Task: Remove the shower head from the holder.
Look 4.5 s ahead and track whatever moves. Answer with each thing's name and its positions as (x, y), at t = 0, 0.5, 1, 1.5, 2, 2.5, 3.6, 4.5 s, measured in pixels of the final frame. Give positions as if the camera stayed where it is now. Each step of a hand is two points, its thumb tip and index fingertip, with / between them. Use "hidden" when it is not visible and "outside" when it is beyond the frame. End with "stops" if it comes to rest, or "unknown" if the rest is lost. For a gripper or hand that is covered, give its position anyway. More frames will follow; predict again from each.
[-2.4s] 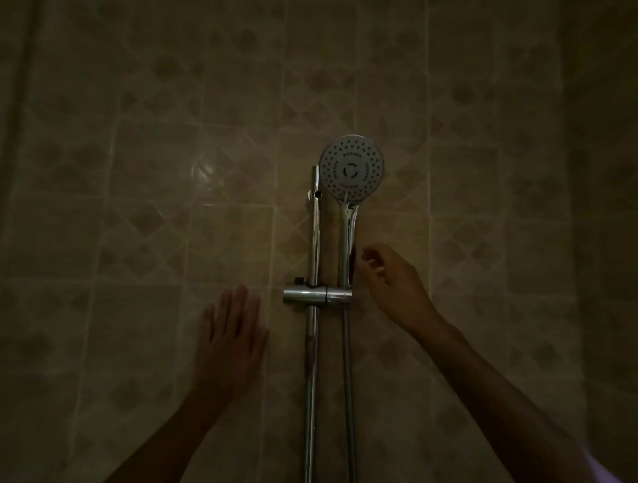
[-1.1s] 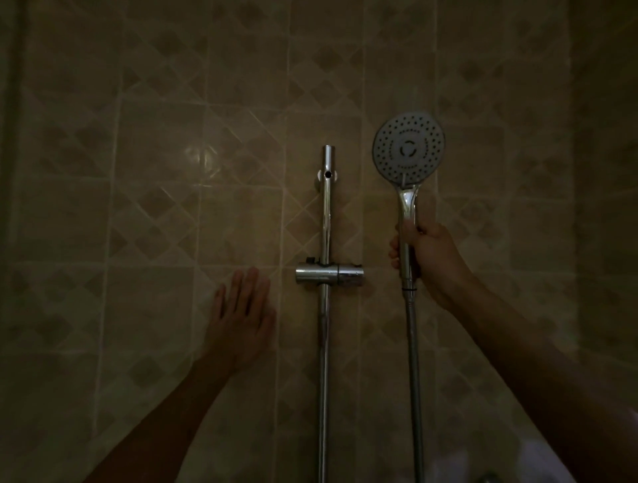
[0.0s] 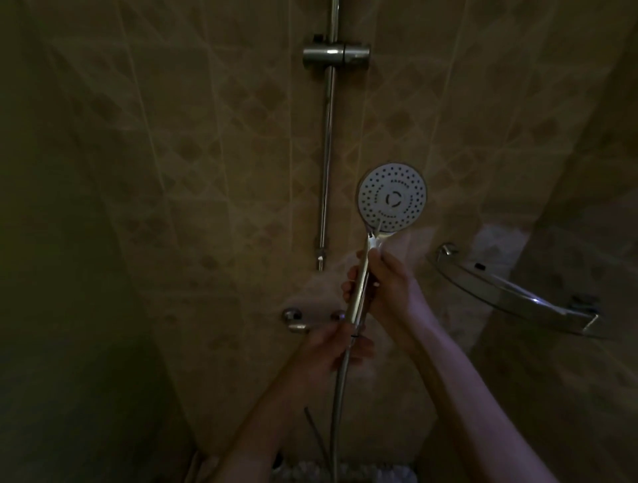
chrome handheld shower head: (380, 229) (372, 264) (363, 280) (354, 283) (361, 267) (383, 281) (389, 287) (401, 301)
flexible metal shower hose: (337, 413) (336, 465) (339, 474) (334, 480) (333, 467) (321, 482) outside outside
left hand: (355, 326)/(364, 331) (343, 363)/(352, 374) (341, 373)/(355, 388) (342, 377)/(354, 393) (342, 366)/(356, 384) (344, 373)/(356, 388) (354, 386)/(368, 397) (355, 385)/(368, 391)
right hand: (368, 251)/(356, 261) (355, 294)/(344, 289) (335, 329)/(336, 322) (343, 336)/(337, 330) (352, 323)/(343, 315) (360, 308)/(355, 314) (368, 318)/(370, 305) (374, 314)/(369, 305)

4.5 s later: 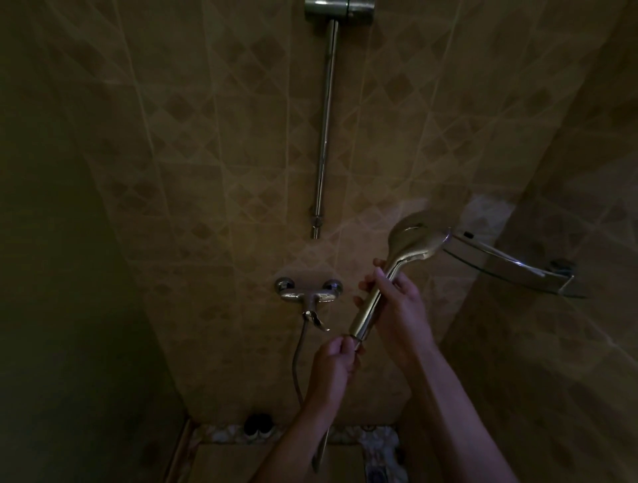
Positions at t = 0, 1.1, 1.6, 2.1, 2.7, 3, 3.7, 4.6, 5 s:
chrome handheld shower head: (402, 257) (398, 252) (407, 254) (408, 252) (404, 247) (417, 250) (424, 253) (460, 256) (484, 241)
flexible metal shower hose: (323, 443) (326, 442) (328, 438) (333, 441) (337, 439) (341, 437) (356, 438) (376, 446) (385, 432)
left hand: (353, 340)/(366, 344) (356, 338)/(369, 346) (356, 336)/(369, 343) (362, 339)/(374, 349) (367, 338)/(377, 349) (369, 335)/(380, 345) (386, 340)/(398, 346) (410, 346)/(420, 353) (412, 328)/(423, 334)
right hand: (374, 272)/(369, 265) (386, 276)/(378, 262) (387, 277)/(384, 264) (383, 279)/(384, 271) (396, 268)/(388, 265) (403, 264)/(392, 258) (416, 265)/(407, 259) (448, 277)/(440, 263) (468, 259)/(461, 252)

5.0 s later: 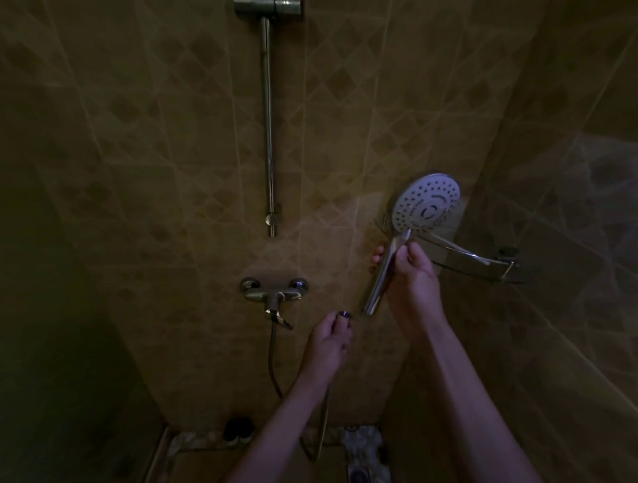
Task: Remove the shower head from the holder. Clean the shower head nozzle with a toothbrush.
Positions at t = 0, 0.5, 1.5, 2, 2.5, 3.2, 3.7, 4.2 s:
chrome handheld shower head: (409, 228) (406, 203) (404, 39) (418, 28) (427, 32) (399, 53) (374, 100) (324, 206)
flexible metal shower hose: (323, 423) (325, 359) (327, 97) (315, 100) (312, 98) (302, 112) (292, 161) (292, 161)
left hand: (347, 318)/(357, 324) (335, 244)/(344, 242) outside outside outside outside (308, 108)/(318, 119) (318, 257)/(327, 253)
right hand: (396, 247)/(387, 240) (393, 217)/(385, 213) (391, 50)/(383, 54) (408, 39)/(398, 42) (413, 44)/(403, 45) (386, 64)/(378, 64) (364, 111)/(353, 119) (319, 214)/(317, 216)

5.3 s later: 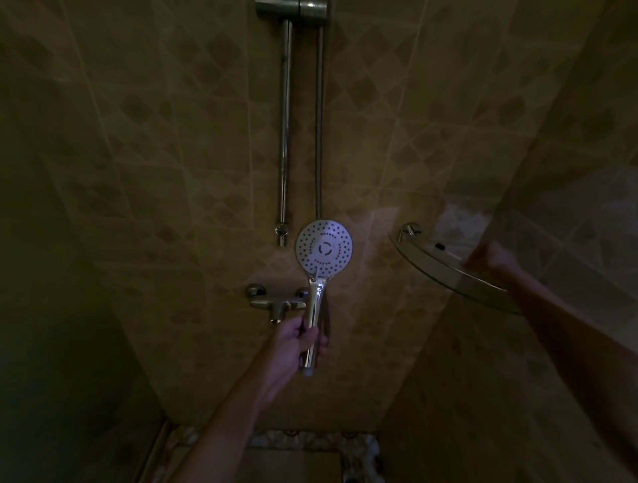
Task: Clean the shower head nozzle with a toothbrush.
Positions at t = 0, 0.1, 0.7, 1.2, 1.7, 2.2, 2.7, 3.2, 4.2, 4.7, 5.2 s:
chrome handheld shower head: (319, 276) (318, 275) (297, 282) (268, 373) (291, 436) (309, 442) (314, 443) (310, 447) (311, 438) (315, 438) (319, 442)
white toothbrush with dark bristles: (463, 259) (464, 260) (391, 262) (318, 378) (332, 426) (348, 415) (331, 440) (332, 432) (327, 424) (327, 431) (343, 402)
left hand: (317, 332)/(323, 332) (317, 330)/(324, 330) (298, 338)/(301, 337) (263, 433)/(266, 431) (282, 471)/outside (295, 467)/outside (297, 469)/outside (297, 472)/outside (296, 462)/outside (302, 461)/outside (305, 463)/(309, 482)
right hand: (464, 268)/(474, 262) (467, 269)/(475, 261) (398, 270)/(397, 274) (325, 393)/(325, 401) (342, 434)/(338, 451) (357, 419)/(361, 426) (343, 436)/(344, 440) (349, 430)/(351, 434) (341, 422)/(346, 430) (341, 427)/(346, 434) (362, 402)/(367, 409)

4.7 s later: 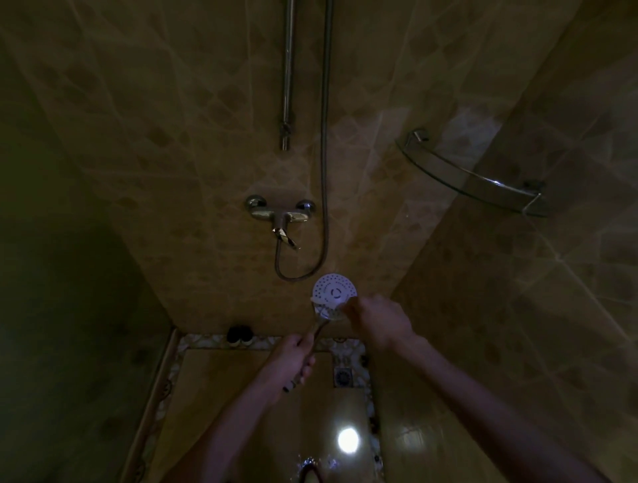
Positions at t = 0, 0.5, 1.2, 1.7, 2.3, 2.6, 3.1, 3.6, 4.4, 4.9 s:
chrome handheld shower head: (324, 316) (328, 318) (324, 305) (320, 295) (318, 290) (315, 290) (314, 286) (317, 291) stops
white toothbrush with dark bristles: (336, 308) (350, 286) (342, 298) (354, 271) (346, 272) (348, 261) (330, 265) (351, 255) (344, 255) (331, 276)
left hand: (313, 333)/(316, 349) (316, 333)/(320, 347) (310, 320)/(314, 335) (306, 313)/(311, 327) (305, 308)/(309, 326) (301, 307)/(308, 323) (299, 304)/(302, 320) (303, 309)/(304, 328) stops
right hand: (348, 306)/(351, 313) (367, 287)/(370, 294) (350, 300)/(352, 306) (361, 273)/(366, 285) (352, 273)/(354, 285) (355, 261)/(357, 270) (340, 261)/(347, 273) (357, 256)/(361, 267) (348, 255)/(355, 265) (338, 272)/(343, 278)

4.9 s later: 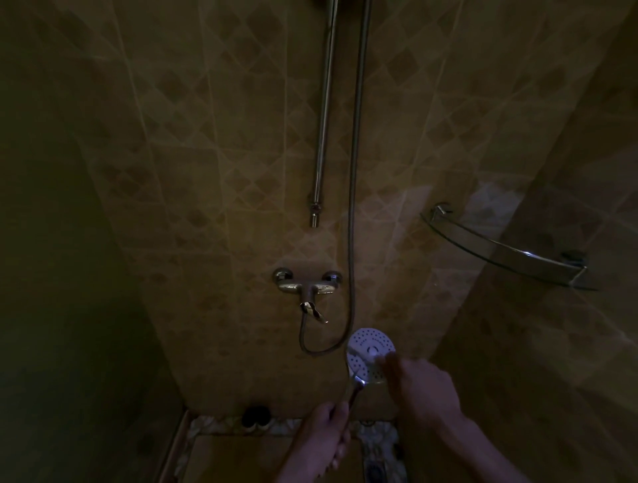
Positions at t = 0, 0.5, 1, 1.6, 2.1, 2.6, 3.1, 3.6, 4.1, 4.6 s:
chrome handheld shower head: (361, 379) (360, 384) (358, 378) (337, 412) (341, 422) (346, 415) (342, 402) (336, 400) (346, 409) (347, 411)
white toothbrush with dark bristles: (373, 362) (369, 377) (376, 359) (370, 381) (361, 402) (388, 384) (369, 369) (352, 375) (385, 361) (360, 391)
left hand: (346, 400)/(349, 427) (347, 409)/(354, 428) (345, 398)/(345, 424) (323, 438)/(323, 465) (331, 446)/(328, 474) (334, 438)/(333, 464) (330, 425)/(331, 449) (324, 420)/(329, 443) (334, 431)/(332, 457) (336, 432)/(338, 457)
right hand: (381, 358)/(385, 363) (379, 380)/(384, 386) (383, 356)/(397, 382) (379, 380)/(386, 393) (372, 401)/(385, 422) (407, 387)/(417, 406) (376, 365)/(391, 382) (362, 368)/(378, 385) (393, 363)/(405, 380) (371, 391)/(386, 404)

